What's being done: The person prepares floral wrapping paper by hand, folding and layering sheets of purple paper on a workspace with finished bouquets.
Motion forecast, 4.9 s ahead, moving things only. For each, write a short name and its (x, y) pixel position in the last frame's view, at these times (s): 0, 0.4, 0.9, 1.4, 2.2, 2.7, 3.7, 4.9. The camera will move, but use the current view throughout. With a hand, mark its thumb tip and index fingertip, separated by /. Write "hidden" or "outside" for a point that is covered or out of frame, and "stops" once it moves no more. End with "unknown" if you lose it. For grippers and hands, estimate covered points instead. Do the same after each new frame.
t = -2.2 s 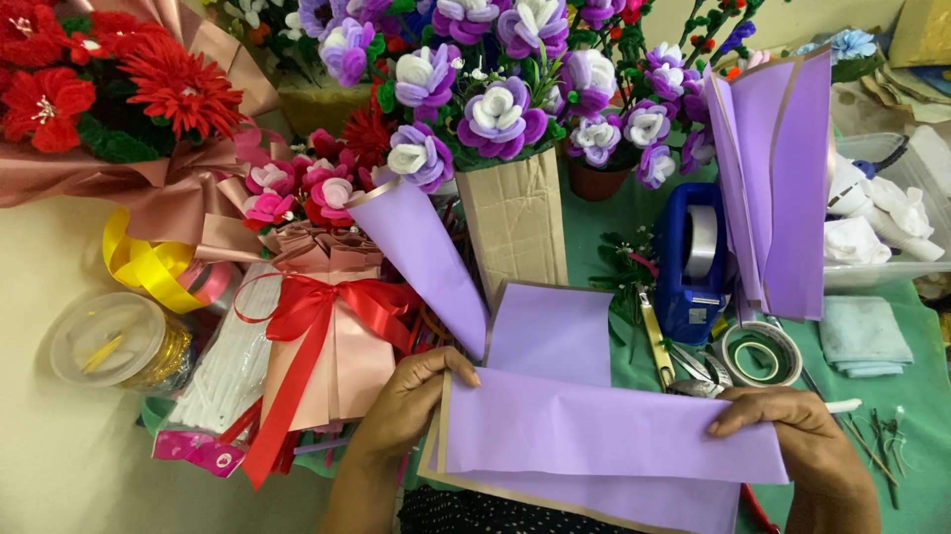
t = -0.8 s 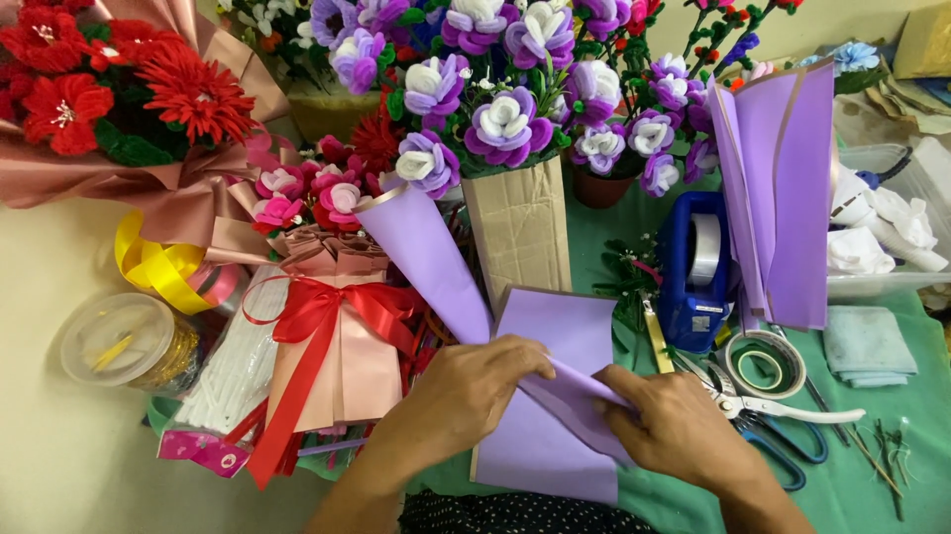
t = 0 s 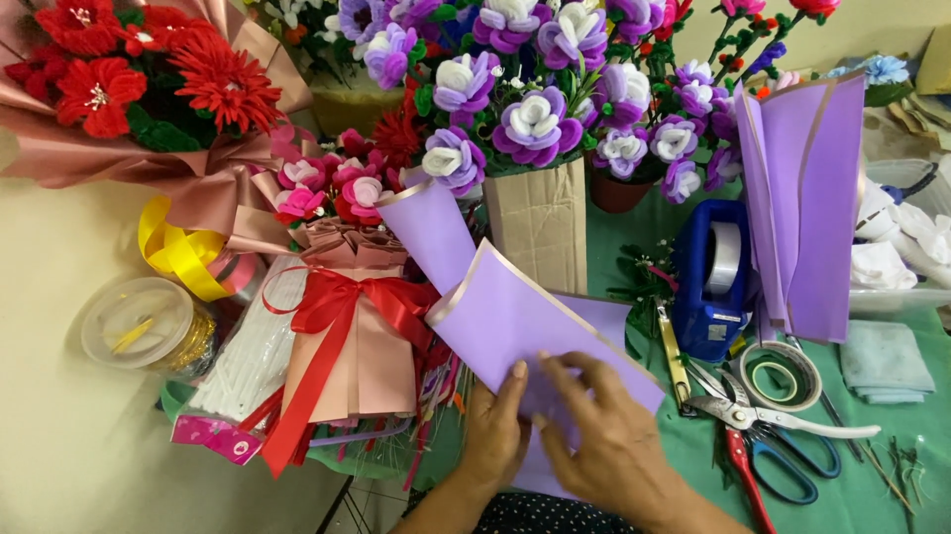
purple gold-edged wrapping sheet: (532, 338) (528, 346) (524, 346) (526, 351) (537, 342) (532, 376) (546, 360) (535, 343)
left hand: (522, 368)/(530, 350) (509, 355)/(510, 329) (498, 344)/(505, 327) (495, 341)/(507, 330) (544, 382)/(534, 354) (488, 346)/(483, 320) (559, 405)/(554, 381) (559, 395)/(554, 371)
right hand: (544, 415)/(548, 353) (607, 378)/(616, 381) (596, 395)/(595, 399) (594, 396)/(608, 416) (592, 395)/(619, 419) (593, 415)/(601, 428) (618, 407)/(645, 427) (602, 390)/(625, 409)

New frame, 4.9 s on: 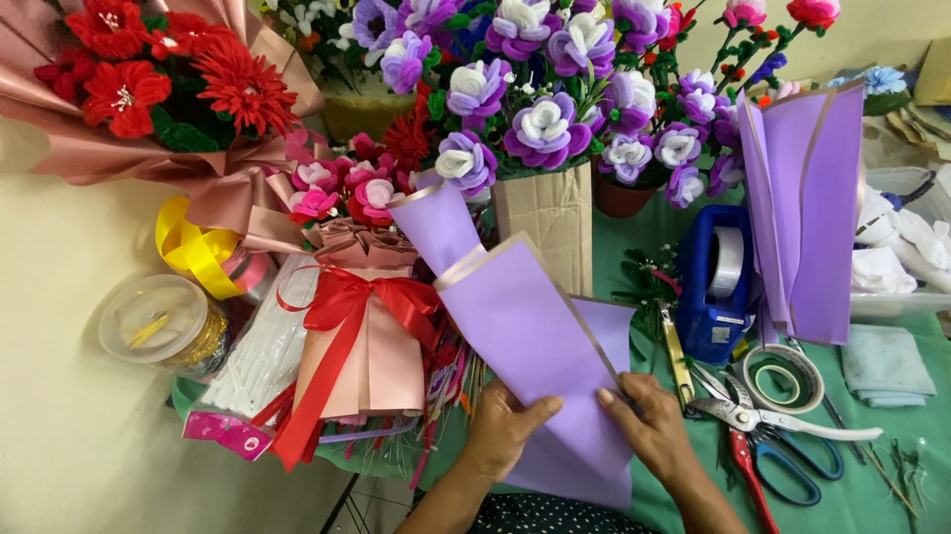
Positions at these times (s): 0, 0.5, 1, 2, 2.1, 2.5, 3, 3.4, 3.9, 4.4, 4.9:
purple gold-edged wrapping sheet: (535, 349) (355, 254) (376, 203) (283, 309) (284, 310) (258, 317) (356, 310) (386, 317) (385, 313) (400, 317) (459, 348)
purple folded paper cone: (438, 230) (438, 230) (438, 230) (411, 263) (402, 275) (390, 294) (388, 316) (419, 316) (417, 320) (420, 319) (452, 301)
left hand: (559, 400)/(553, 376) (422, 300)/(402, 295) (432, 263)/(425, 269) (357, 355)/(338, 340) (355, 355)/(334, 339) (340, 360)/(318, 348) (423, 365)/(415, 381) (456, 376)/(454, 375) (447, 375)/(462, 356) (466, 377)/(465, 382) (471, 389)/(470, 373)
right hand: (600, 396)/(623, 414) (543, 322)/(537, 313) (548, 332)/(539, 329) (457, 287)/(470, 241) (456, 300)/(466, 246) (465, 307)/(463, 299) (506, 322)/(508, 316) (512, 317)/(516, 310) (512, 324)/(516, 308) (513, 322)/(515, 306) (513, 343)/(516, 315)

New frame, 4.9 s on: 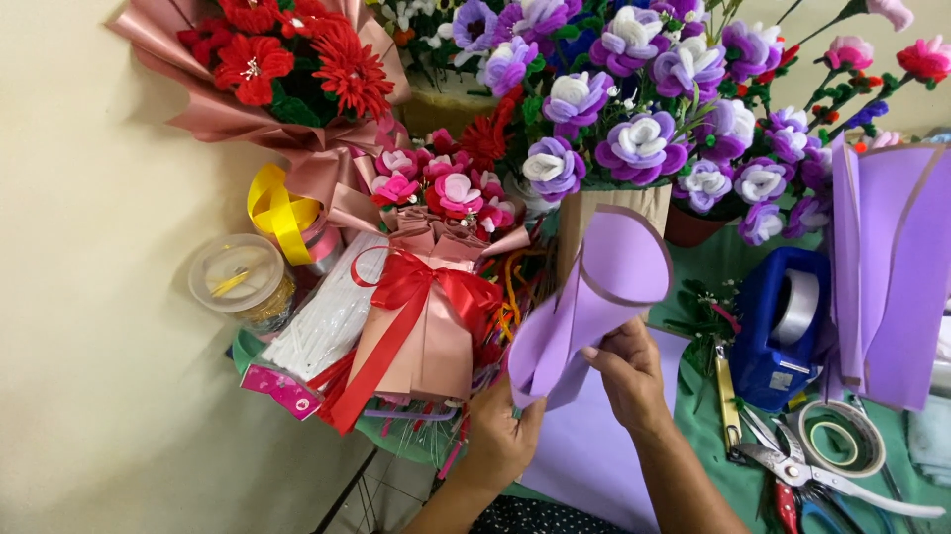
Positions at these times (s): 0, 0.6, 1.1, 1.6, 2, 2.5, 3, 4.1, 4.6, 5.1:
purple gold-edged wrapping sheet: (538, 349) (471, 308) (472, 310) (430, 317) (419, 322) (422, 321) (362, 342) (516, 343) (561, 353) (565, 354)
purple folded paper cone: (602, 297) (551, 313) (553, 314) (510, 315) (502, 318) (502, 322) (505, 297) (547, 227) stops
left hand: (545, 390)/(546, 375) (529, 366)/(533, 361) (525, 369)/(527, 373) (495, 375)/(499, 391) (490, 379)/(496, 372) (490, 381)/(497, 392) (434, 392)/(440, 429) (546, 389)/(553, 376) (561, 368)/(565, 354) (564, 367)/(569, 354)
right hand: (587, 352)/(594, 325) (580, 351)/(577, 322) (573, 354)/(563, 347) (545, 350)/(536, 339) (540, 350)/(532, 335) (538, 353)/(528, 338) (543, 321)/(536, 317) (599, 413)/(613, 420) (634, 422)/(664, 442) (636, 422)/(662, 447)

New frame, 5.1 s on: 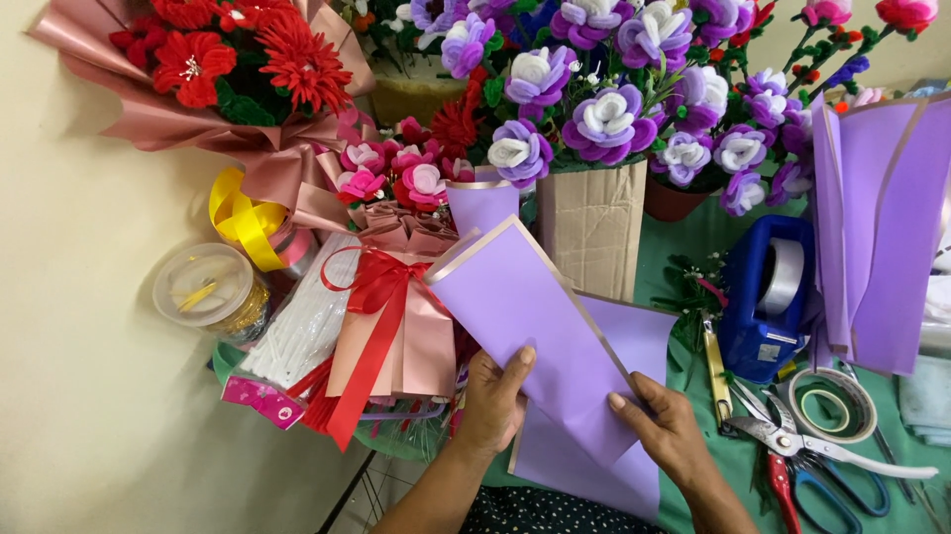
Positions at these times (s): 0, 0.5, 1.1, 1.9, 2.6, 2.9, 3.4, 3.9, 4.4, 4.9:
purple gold-edged wrapping sheet: (535, 337) (537, 337) (542, 337) (529, 330) (526, 336) (549, 348) (544, 339) (539, 340) (552, 350) (576, 328)
left hand: (530, 350)/(537, 337) (535, 356)/(538, 326) (551, 367)/(547, 334) (525, 348)/(516, 319) (530, 363)/(529, 337) (540, 378)/(544, 350) (538, 374)/(539, 340) (538, 371)/(540, 348) (484, 343)/(487, 308) (591, 399)/(579, 362)
right hand: (611, 399)/(637, 422) (612, 397)/(638, 420) (613, 395)/(638, 415) (612, 390)/(600, 372) (611, 399)/(631, 418) (618, 407)/(635, 426) (621, 409)/(628, 420) (620, 412)/(621, 413) (635, 417)/(633, 419) (636, 402)/(629, 396)

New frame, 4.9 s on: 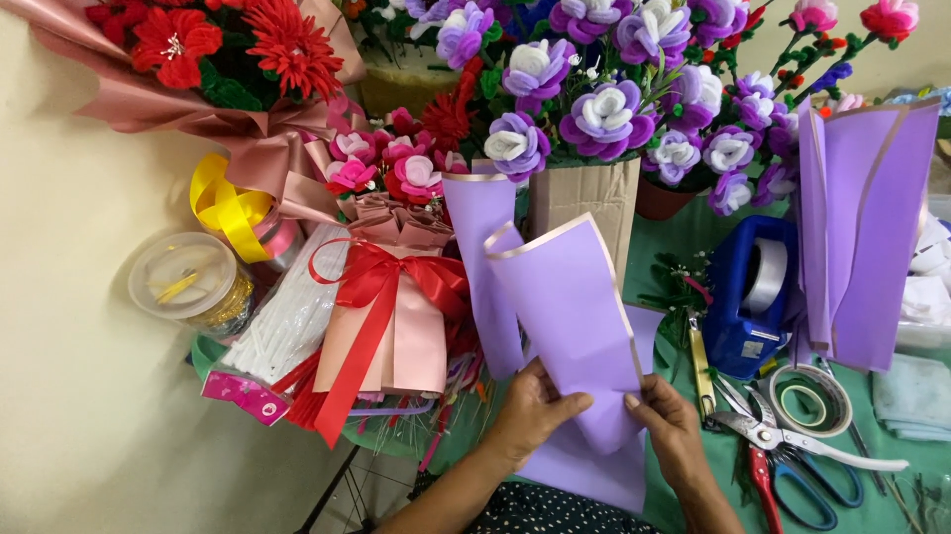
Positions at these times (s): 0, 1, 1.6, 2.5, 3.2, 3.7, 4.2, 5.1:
purple gold-edged wrapping sheet: (572, 326) (579, 327) (581, 330) (633, 446) (623, 450) (588, 349) (598, 346) (616, 414)
left hand: (589, 398)/(576, 361) (588, 378)/(588, 378) (592, 387)/(595, 382) (613, 449)/(609, 454) (598, 436)/(613, 408) (596, 382)/(585, 379) (621, 417)/(612, 399) (625, 378)/(627, 364)
right hand: (630, 400)/(623, 395) (630, 397)/(623, 391) (634, 401)/(632, 401) (703, 395)/(703, 378) (679, 390)/(675, 380) (640, 431)/(624, 424) (661, 436)/(652, 432) (680, 404)/(675, 406)

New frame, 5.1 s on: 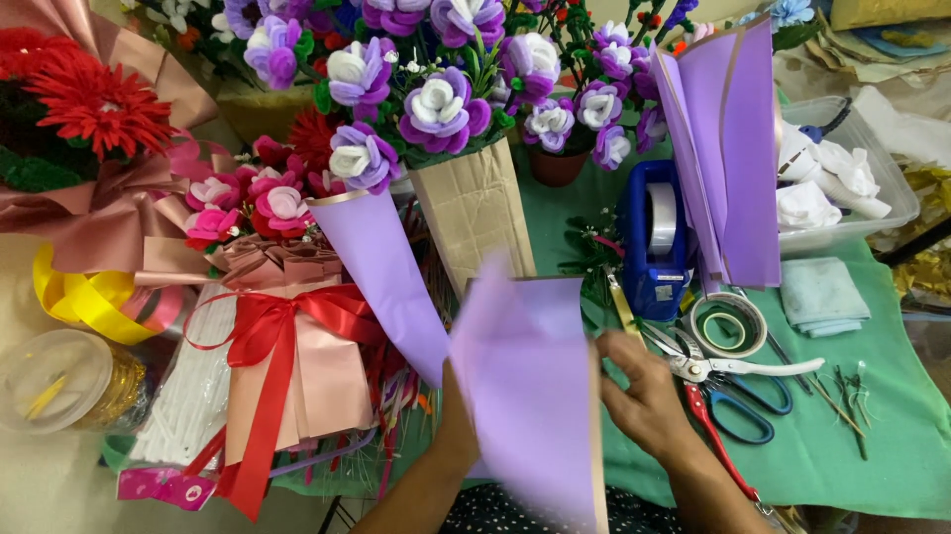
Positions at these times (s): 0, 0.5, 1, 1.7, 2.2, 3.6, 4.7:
purple gold-edged wrapping sheet: (528, 393) (508, 300) (543, 321) (579, 357) (565, 342) (762, 426) (723, 418)
left hand: (529, 355)/(529, 341) (551, 358)/(540, 342) (566, 380)/(557, 359) (573, 412)/(573, 396) (568, 405)/(565, 392) (642, 366)/(647, 362) (645, 350)/(658, 346)
right hand: (587, 365)/(584, 368) (605, 361)/(583, 360) (596, 345)/(588, 340) (631, 318)/(609, 316) (618, 316)/(600, 308) (678, 259)/(682, 275) (679, 280)/(675, 289)

